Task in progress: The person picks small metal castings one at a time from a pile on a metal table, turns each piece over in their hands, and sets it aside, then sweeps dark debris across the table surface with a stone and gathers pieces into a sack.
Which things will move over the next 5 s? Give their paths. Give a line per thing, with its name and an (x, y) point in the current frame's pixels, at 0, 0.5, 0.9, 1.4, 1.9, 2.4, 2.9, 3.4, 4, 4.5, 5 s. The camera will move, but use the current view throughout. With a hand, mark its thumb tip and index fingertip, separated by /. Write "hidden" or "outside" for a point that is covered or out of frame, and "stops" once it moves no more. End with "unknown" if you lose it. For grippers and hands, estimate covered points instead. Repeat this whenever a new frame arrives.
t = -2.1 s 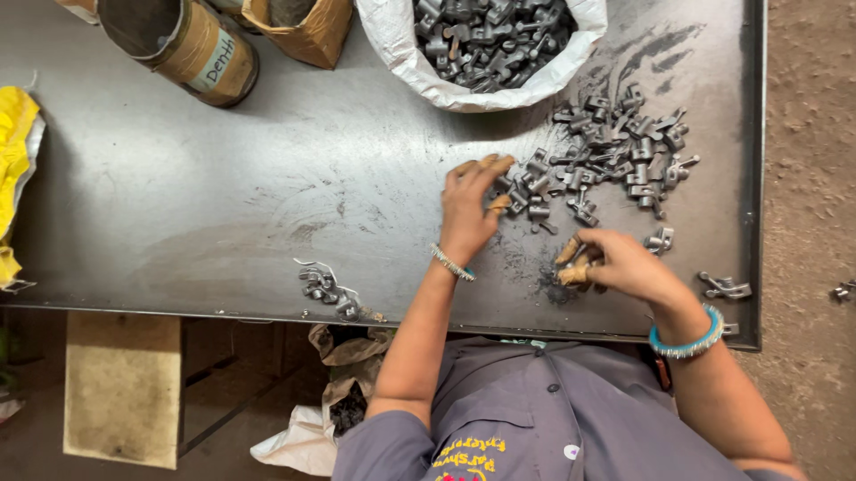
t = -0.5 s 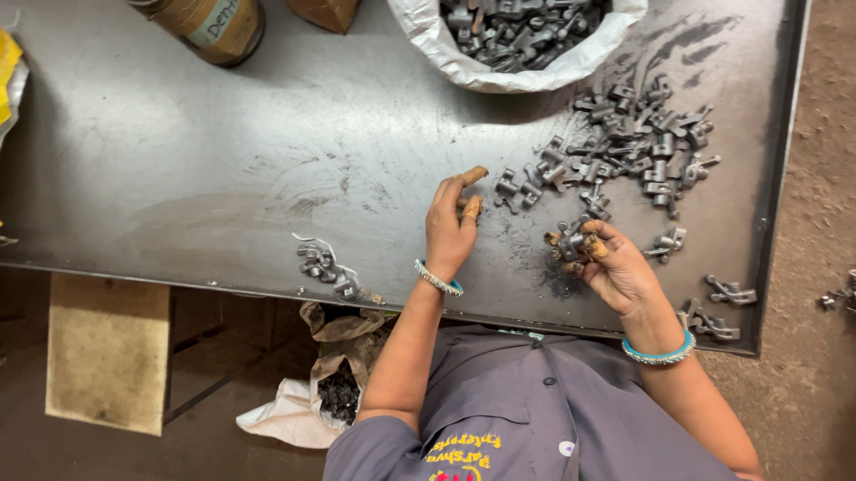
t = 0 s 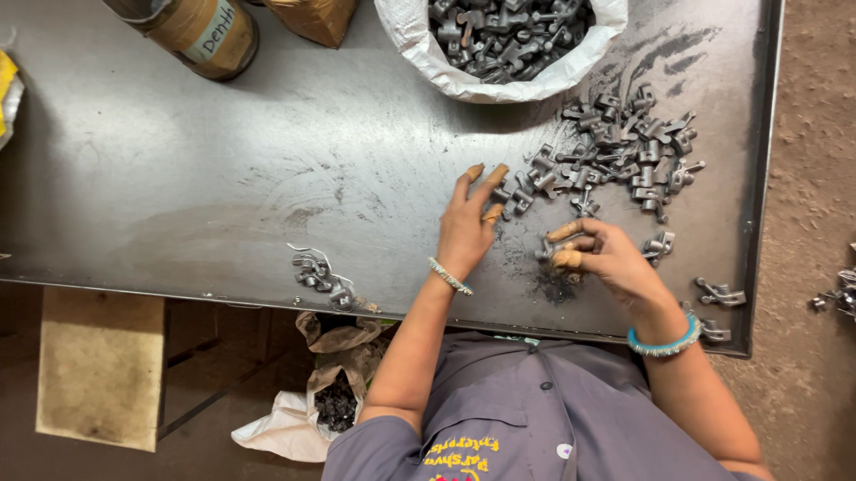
small metal casting: (552, 250) (522, 212) (553, 237) (555, 242) hidden hidden hidden hidden hidden hidden hidden
small metal casting: (512, 199) (483, 212) (511, 224) (517, 236) (522, 230) (542, 241) (535, 236) hidden hidden hidden hidden
small metal casting: hidden hidden (536, 189) (536, 189) (536, 189) (536, 189) (536, 189) (535, 188) (573, 244) (552, 253) hidden
small metal casting: hidden hidden hidden hidden hidden (541, 160) (541, 160) (537, 163) (532, 216) (532, 216) (524, 221)
left hand: (500, 208)/(500, 167) (484, 224)/(486, 192) (519, 240)/(511, 206) (546, 239)/(542, 218) (487, 167)/(469, 128) (523, 240)/(528, 220) (524, 232)/(515, 223) (536, 163)/(549, 138) (536, 247)/(536, 214) (530, 251)/(524, 241) (482, 165)/(479, 145)
right hand: (561, 254)/(557, 238) (510, 224)/(521, 194) (565, 244)/(571, 228) (570, 243)/(564, 237) (543, 249)/(511, 218) (554, 250)/(554, 235) (545, 237)/(543, 227) (541, 217)/(529, 206) (600, 252)/(610, 240) (570, 256)/(570, 240) (555, 242)/(513, 217)

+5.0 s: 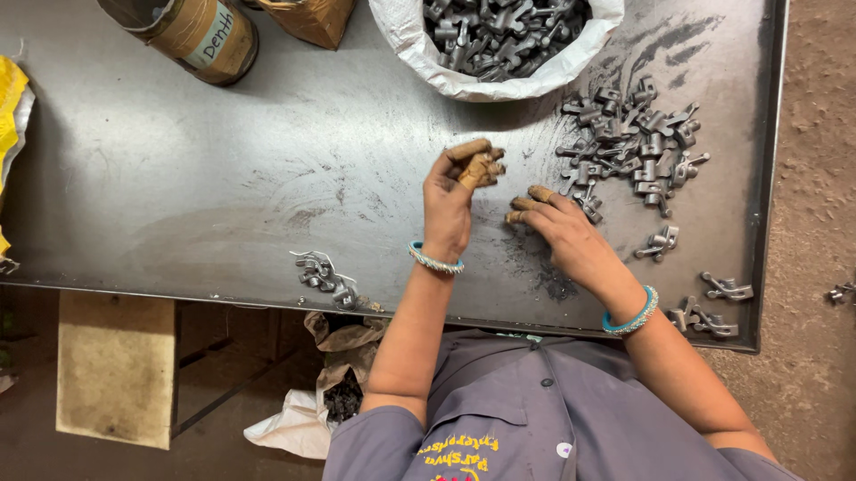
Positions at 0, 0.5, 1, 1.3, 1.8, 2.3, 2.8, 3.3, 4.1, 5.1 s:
small metal casting: (527, 218) (557, 252) (556, 252) (521, 241) (272, 329) hidden hidden hidden hidden hidden
small metal casting: (588, 204) (588, 204) (588, 204) (588, 204) (611, 200) (633, 195) (583, 226) (574, 245) hidden hidden
small metal casting: hidden hidden hidden hidden hidden hidden hidden hidden (575, 201) (575, 251)
left hand: (483, 163)/(479, 142) (535, 258)/(539, 230) (551, 257)/(540, 250) (524, 244)/(509, 241) (270, 324)/(263, 340) (277, 427)/(286, 445) (248, 277)/(221, 292) (538, 243)/(538, 233) (633, 132)/(649, 95) (548, 232)/(548, 208)
right hand: (558, 239)/(515, 214) (571, 257)/(568, 244) (577, 256)/(572, 244) (579, 236)/(598, 217) unknown

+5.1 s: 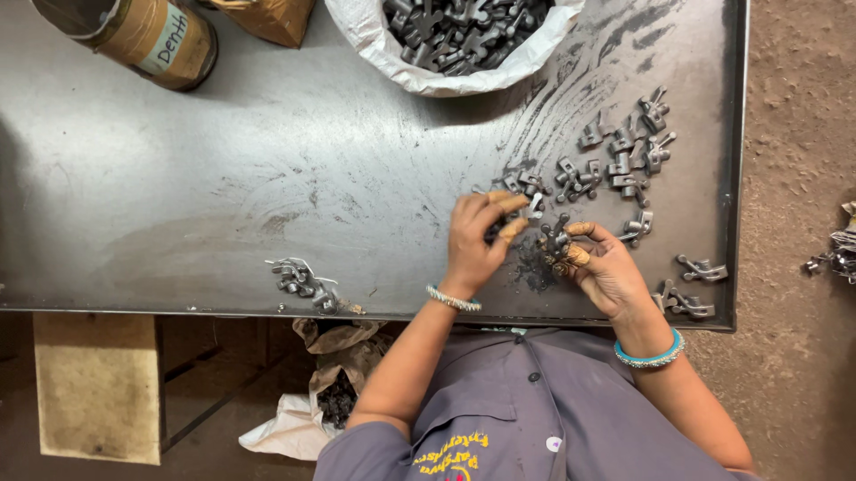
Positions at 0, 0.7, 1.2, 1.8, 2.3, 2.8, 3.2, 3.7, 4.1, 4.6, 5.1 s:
small metal casting: (555, 240) (506, 254) (240, 363) hidden hidden hidden hidden hidden hidden hidden hidden
small metal casting: hidden hidden hidden (564, 197) (565, 216) (534, 232) (517, 235) hidden hidden hidden hidden
small metal casting: hidden hidden hidden hidden hidden hidden hidden (507, 241) (530, 245) (568, 235) (539, 238)
small metal casting: hidden hidden hidden hidden hidden hidden (497, 202) (497, 202) (496, 206) (500, 222) (490, 234)
left hand: (526, 223)/(525, 200) (483, 256)/(483, 245) (240, 361)/(228, 364) (237, 390)/(231, 396) (494, 221)/(495, 200) (505, 225)/(507, 227) (509, 224)/(497, 223) (494, 177)/(489, 153) (498, 204)/(504, 181) (510, 230)/(505, 210) (499, 237)/(498, 219)
right hand: (573, 248)/(571, 232) (539, 248)/(540, 222) (549, 211)/(530, 213) (565, 203)/(556, 200) (593, 217)/(595, 198) (563, 223)/(558, 213) (544, 239)/(539, 223) (522, 253)/(517, 233) (523, 259)/(531, 234) (592, 233)/(578, 225) (578, 224)/(554, 225)

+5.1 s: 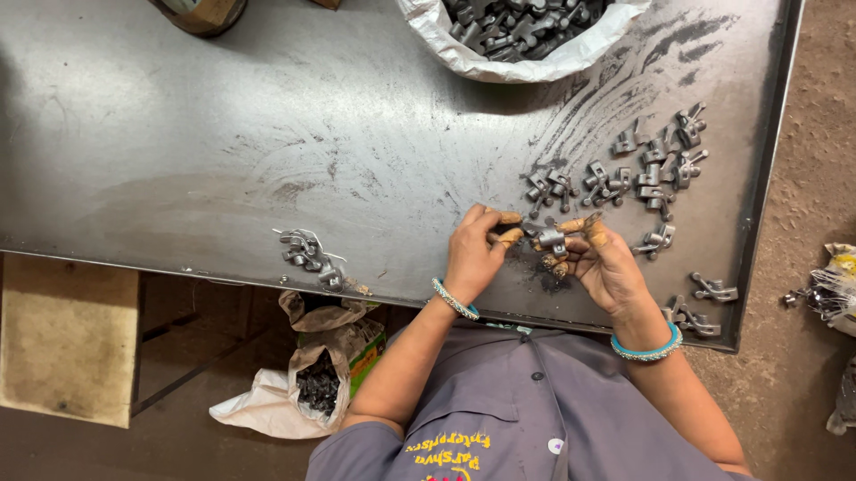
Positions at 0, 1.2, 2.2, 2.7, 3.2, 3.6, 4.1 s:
small metal casting: hidden (538, 193) (535, 198) (543, 232) (549, 233) hidden hidden
small metal casting: hidden hidden hidden (560, 183) (560, 183) (562, 190) (545, 223)
left hand: (513, 234)/(514, 216) (498, 209)/(507, 190) (505, 161)/(501, 125) (494, 206)/(520, 216) (523, 221)/(529, 223) (498, 140)/(490, 103) (502, 202)/(526, 208)
right hand: (593, 231)/(567, 229) (542, 234)/(547, 222) (534, 211)/(538, 182) (559, 246)/(571, 216) (566, 234)/(565, 226) (553, 208)/(569, 179) (562, 234)/(573, 204)

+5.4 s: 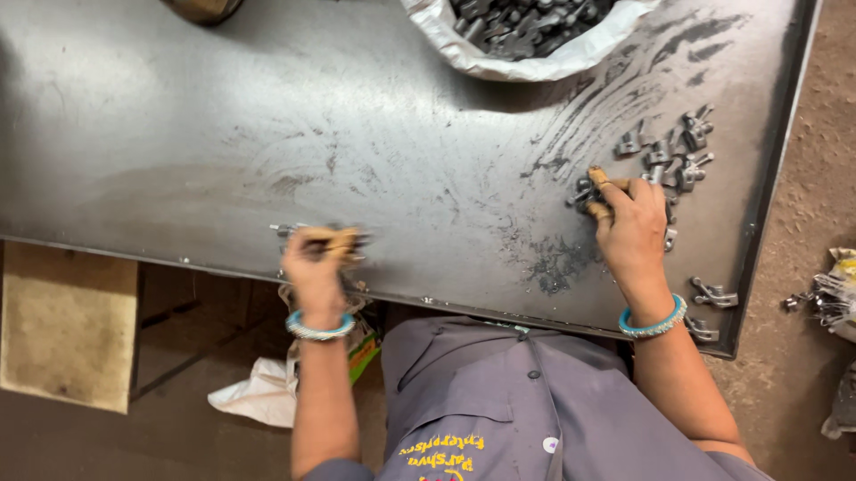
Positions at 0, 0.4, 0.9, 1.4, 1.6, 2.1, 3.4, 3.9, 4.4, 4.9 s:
small metal casting: (341, 244) (203, 338) hidden hidden hidden hidden hidden hidden hidden hidden
small metal casting: (584, 195) (561, 243) (561, 243) (531, 236) (520, 234) (505, 256) (247, 331) hidden hidden hidden
small metal casting: (603, 186) (603, 186) (591, 204) (577, 223) (572, 231) (552, 256) (566, 240) (588, 240) (563, 247) hidden
left hand: (348, 234)/(334, 238) (190, 335)/(188, 357) (251, 419)/(264, 432) (218, 373)/(229, 372) (248, 277)/(238, 272) (501, 237)/(503, 234) (219, 318)/(227, 329) (142, 277)/(150, 284) (506, 235)/(501, 223) (511, 108)/(501, 72)

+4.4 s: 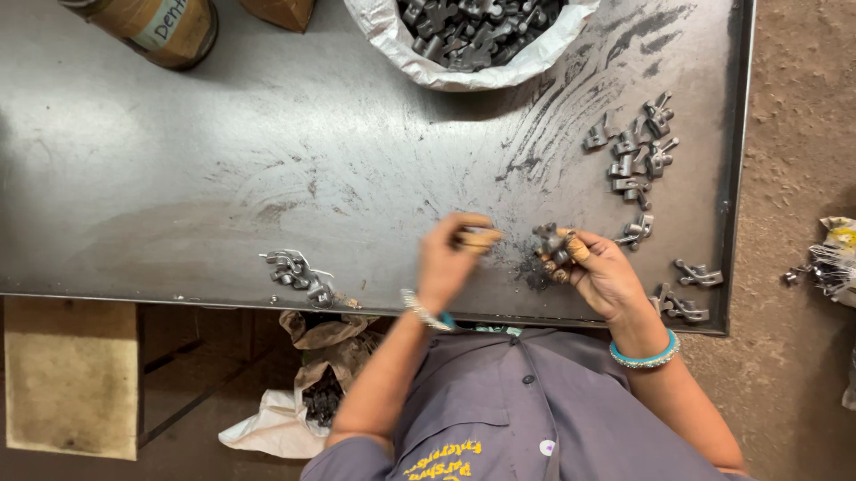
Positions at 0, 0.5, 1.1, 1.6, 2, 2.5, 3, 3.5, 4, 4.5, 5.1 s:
small metal casting: (598, 135) (600, 142) (557, 212) (558, 228) (555, 220) (499, 140) hidden hidden hidden hidden hidden
small metal casting: hidden hidden (624, 146) (624, 146) (624, 146) (625, 168) (549, 216) (551, 223) (567, 235) (541, 221) hidden
small metal casting: hidden hidden hidden hidden hidden hidden (622, 172) (622, 172) (622, 172) (622, 172) (551, 219)
left hand: (491, 238)/(485, 227) (478, 116)/(464, 83) (510, 192)/(527, 197) (524, 211)/(524, 206) (525, 210)/(529, 209) (496, 141)/(488, 121) (472, 187)/(468, 173) (508, 222)/(499, 189) (545, 238)/(553, 214) (534, 220)/(539, 207) (477, 189)/(464, 161)
right hand: (574, 240)/(556, 236) (598, 163)/(588, 131) (588, 215)/(595, 195) (587, 231)/(593, 209) (587, 215)/(577, 207) (598, 177)/(622, 159) (550, 232)/(553, 205) (561, 227)/(569, 213) (581, 229)/(569, 229) (595, 217)/(592, 208) (563, 244)/(561, 223)

